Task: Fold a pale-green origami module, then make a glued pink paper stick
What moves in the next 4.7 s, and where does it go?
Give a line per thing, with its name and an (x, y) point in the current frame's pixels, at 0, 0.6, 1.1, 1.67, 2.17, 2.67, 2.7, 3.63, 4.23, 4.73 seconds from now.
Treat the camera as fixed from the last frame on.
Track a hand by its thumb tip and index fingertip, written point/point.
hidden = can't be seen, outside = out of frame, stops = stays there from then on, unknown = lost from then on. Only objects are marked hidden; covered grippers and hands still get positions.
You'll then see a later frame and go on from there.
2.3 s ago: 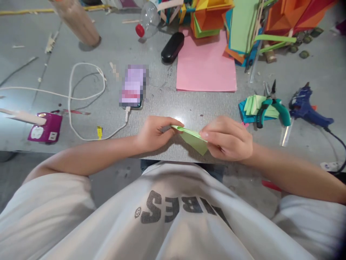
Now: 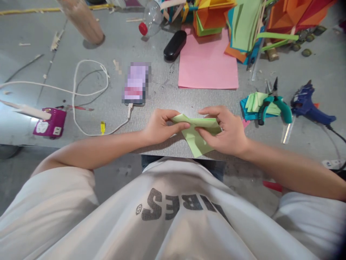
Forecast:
pale-green folded origami paper: (197, 133) (200, 131) (201, 131) (200, 127) (200, 126) (199, 125) (199, 125) (198, 117) (196, 118) (194, 116)
left hand: (194, 127)/(186, 127) (186, 122)/(181, 124) (191, 126)/(182, 130) (180, 121)/(181, 115) (182, 120)/(187, 109) (179, 119)/(184, 110) (179, 119)/(184, 110) (186, 141)/(187, 132) (187, 150)/(194, 134) (185, 149)/(193, 134)
right hand: (199, 129)/(197, 114) (201, 127)/(201, 111) (198, 127)/(202, 102) (200, 125)/(198, 104) (202, 120)/(198, 107) (204, 123)/(203, 114) (204, 123)/(203, 112) (207, 118)/(208, 117) (204, 115)/(205, 109) (201, 133)/(201, 133)

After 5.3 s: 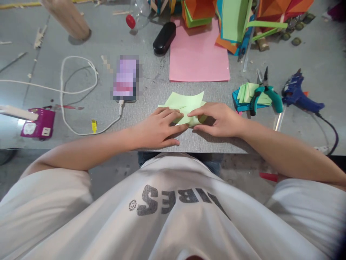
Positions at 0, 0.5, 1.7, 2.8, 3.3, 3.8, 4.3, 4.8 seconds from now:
left hand: (180, 143)/(188, 128) (180, 145)/(190, 128) (174, 117)/(177, 106) (172, 117)/(175, 113) (179, 134)/(186, 116) (179, 136)/(188, 120) stops
right hand: (193, 129)/(185, 117) (192, 123)/(186, 121) (191, 115)/(196, 119) (189, 124)/(198, 116) (189, 122)/(187, 122) (193, 126)/(189, 118) (192, 104)/(192, 96) (196, 113)/(198, 98)

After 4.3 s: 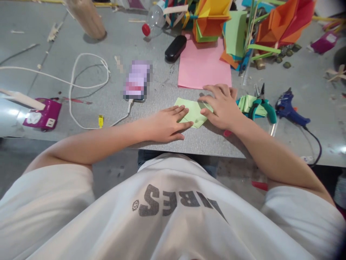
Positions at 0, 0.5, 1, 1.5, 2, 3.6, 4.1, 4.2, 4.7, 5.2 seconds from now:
pale-green folded origami paper: (192, 113) (193, 113) (191, 112) (193, 113) (193, 114) (186, 83) (194, 109) (192, 110) (190, 120) (192, 120)
left hand: (182, 136)/(192, 123) (182, 137)/(192, 124) (182, 137)/(192, 124) (181, 136)/(194, 126) (181, 136)/(186, 116) (186, 105)/(175, 119) (179, 110)/(174, 100) (178, 121)/(176, 103) (187, 132)/(181, 126) (185, 133)/(181, 131)
right hand: (199, 109)/(197, 102) (200, 118)/(203, 104) (200, 127)/(195, 129) (201, 132)/(196, 128) (199, 137)/(199, 125) (211, 122)/(210, 85) unknown

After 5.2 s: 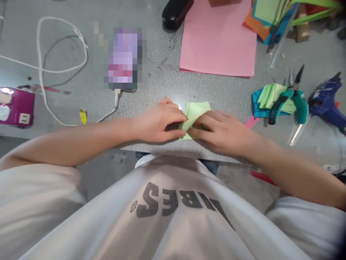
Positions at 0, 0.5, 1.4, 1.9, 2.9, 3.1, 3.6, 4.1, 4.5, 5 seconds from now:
pale-green folded origami paper: (196, 117) (196, 119) (198, 118) (196, 120) (193, 123) (194, 123) (198, 138) (194, 144) (189, 146) (190, 144)
left hand: (185, 134)/(180, 130) (185, 131)/(183, 128) (188, 130)/(181, 129) (186, 130)/(178, 129) (174, 132)/(174, 123) (171, 132)/(176, 120) (175, 134)/(178, 120) (185, 129)/(182, 128) (186, 133)/(179, 128) (183, 129)/(183, 124)
right hand: (198, 134)/(189, 131) (205, 130)/(196, 126) (190, 131)/(189, 119) (191, 122)/(189, 106) (199, 116)/(201, 116) (202, 116)/(193, 109) (199, 125)/(198, 121) (200, 128)/(197, 132) (195, 142)/(195, 141) (190, 142)/(199, 133)

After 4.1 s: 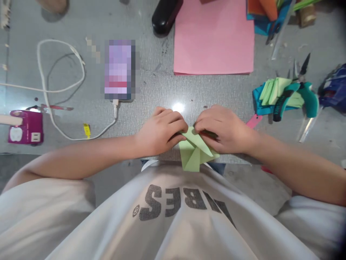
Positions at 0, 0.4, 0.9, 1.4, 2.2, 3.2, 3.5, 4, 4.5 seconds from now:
pale-green folded origami paper: (195, 149) (190, 151) (191, 148) (195, 142) (199, 140) (204, 137) (203, 136) (204, 134) (206, 122)
left hand: (185, 134)/(182, 132) (186, 137)/(179, 132) (183, 133)/(183, 128) (183, 130)/(185, 132) (194, 142)/(194, 126) (191, 135)/(186, 127) (191, 133)/(185, 127) (192, 132)/(189, 113) (193, 127)/(186, 115)
right hand: (200, 131)/(197, 136) (196, 146)/(196, 145) (192, 146)/(200, 136) (199, 138)/(199, 140) (196, 135)/(199, 138) (198, 130)/(198, 132) (195, 133)/(199, 131) (199, 127)/(201, 131) (197, 126)/(218, 84)

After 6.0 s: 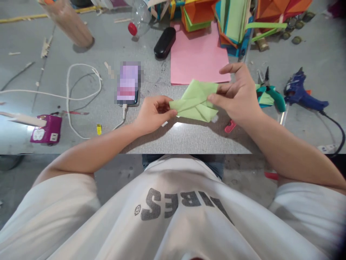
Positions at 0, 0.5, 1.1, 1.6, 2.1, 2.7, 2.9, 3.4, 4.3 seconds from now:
pale-green folded origami paper: (197, 102) (195, 104) (184, 104) (184, 106) (184, 107) (185, 113) stops
left hand: (179, 115)/(174, 109) (183, 114)/(175, 112) (183, 109)/(180, 106) (182, 109)/(179, 111) (181, 109)/(179, 110) (189, 122)/(185, 110) (189, 118)/(184, 116) (185, 112)/(177, 122) (186, 114)/(180, 119)
right hand: (206, 100)/(220, 75) (195, 114)/(197, 102) (195, 112)/(201, 106) (197, 110)/(204, 112) (200, 113)/(206, 113) (189, 118)/(196, 119) (190, 118)/(196, 120) (193, 116)/(197, 117) (191, 116)/(195, 118)

